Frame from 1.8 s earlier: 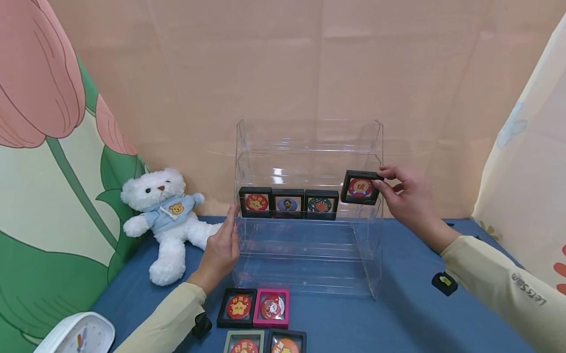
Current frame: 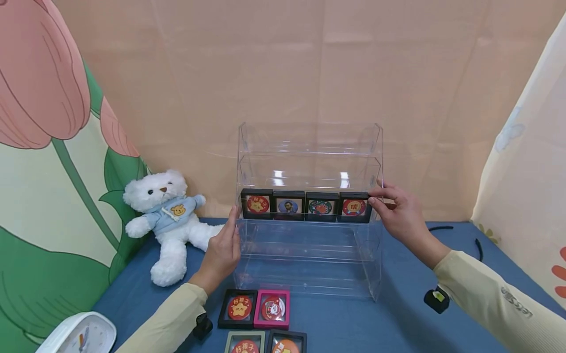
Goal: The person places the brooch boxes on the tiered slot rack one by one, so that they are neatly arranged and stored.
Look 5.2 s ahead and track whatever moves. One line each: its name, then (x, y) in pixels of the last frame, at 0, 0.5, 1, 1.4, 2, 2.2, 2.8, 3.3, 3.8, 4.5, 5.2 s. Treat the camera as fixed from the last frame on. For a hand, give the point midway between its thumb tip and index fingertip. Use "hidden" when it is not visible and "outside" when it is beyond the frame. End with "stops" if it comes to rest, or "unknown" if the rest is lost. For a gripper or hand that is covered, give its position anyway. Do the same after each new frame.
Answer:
black brooch box with orange badge: (287, 345) (287, 345) (287, 345) (287, 345) (286, 346) (287, 347) (298, 345) (300, 346) (307, 345) (312, 340) (321, 275)
right hand: (365, 197) (367, 199) (330, 251) (301, 328) (294, 348) (294, 348) (305, 347) (308, 342) (317, 333) (322, 326) (332, 265)

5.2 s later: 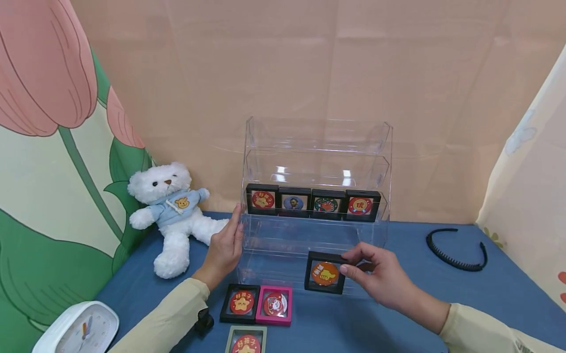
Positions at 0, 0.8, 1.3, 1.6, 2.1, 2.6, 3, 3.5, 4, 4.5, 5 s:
black brooch box with orange badge: (325, 274) (295, 224) (275, 227) (270, 229) (263, 234) stops
pink brooch box: (274, 305) (274, 305) (274, 305) (274, 305) (274, 305) (274, 305) (274, 305) (274, 305) (275, 304) (285, 309) (307, 326)
right hand: (337, 264) (304, 218) (282, 222) (277, 223) (269, 229) (266, 232) (273, 232) (291, 314) (279, 301) (287, 305) (309, 318)

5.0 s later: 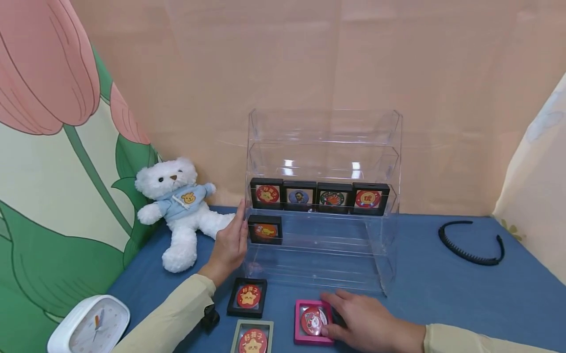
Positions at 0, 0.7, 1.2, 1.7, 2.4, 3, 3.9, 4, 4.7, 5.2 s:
pink brooch box: (313, 322) (314, 322) (316, 325) (316, 329) (317, 330) (317, 305) (308, 232) (307, 229) (299, 227) (299, 233)
right hand: (315, 314) (317, 319) (321, 323) (326, 319) (328, 320) (327, 296) (318, 230) (317, 227) (307, 225) (304, 230)

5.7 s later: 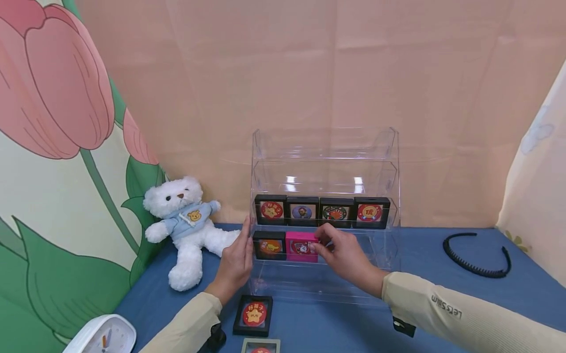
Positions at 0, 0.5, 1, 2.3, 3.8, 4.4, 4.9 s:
pale green brooch box: (261, 348) (261, 348) (261, 348) (272, 352) (309, 351) (323, 341) (344, 291)
right hand: (308, 244) (313, 242) (289, 308) outside (321, 349) (334, 333) (353, 287)

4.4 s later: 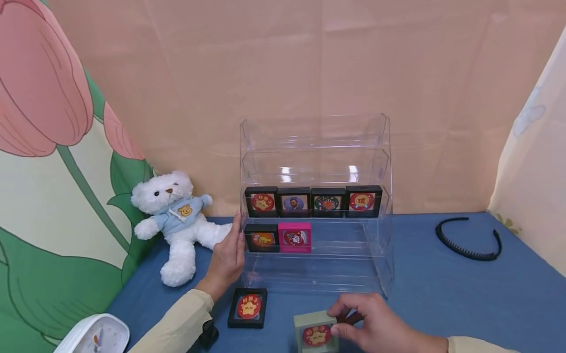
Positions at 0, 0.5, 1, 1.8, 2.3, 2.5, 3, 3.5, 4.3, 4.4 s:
pale green brooch box: (316, 333) (337, 282) (340, 251) (329, 233) (328, 235) stops
right hand: (327, 324) (346, 278) (351, 247) (337, 229) (336, 234) (336, 234) (336, 235) (325, 251) (258, 306) (257, 306)

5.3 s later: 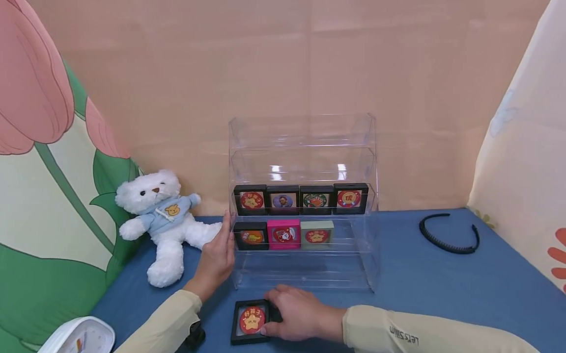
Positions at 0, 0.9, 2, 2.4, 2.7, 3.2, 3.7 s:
black brooch box with star badge: (251, 321) (323, 340) (361, 325) (368, 277) (368, 249) (360, 220) (355, 222)
right hand: (259, 315) (335, 339) (371, 315) (383, 273) (383, 245) (376, 217) (367, 218)

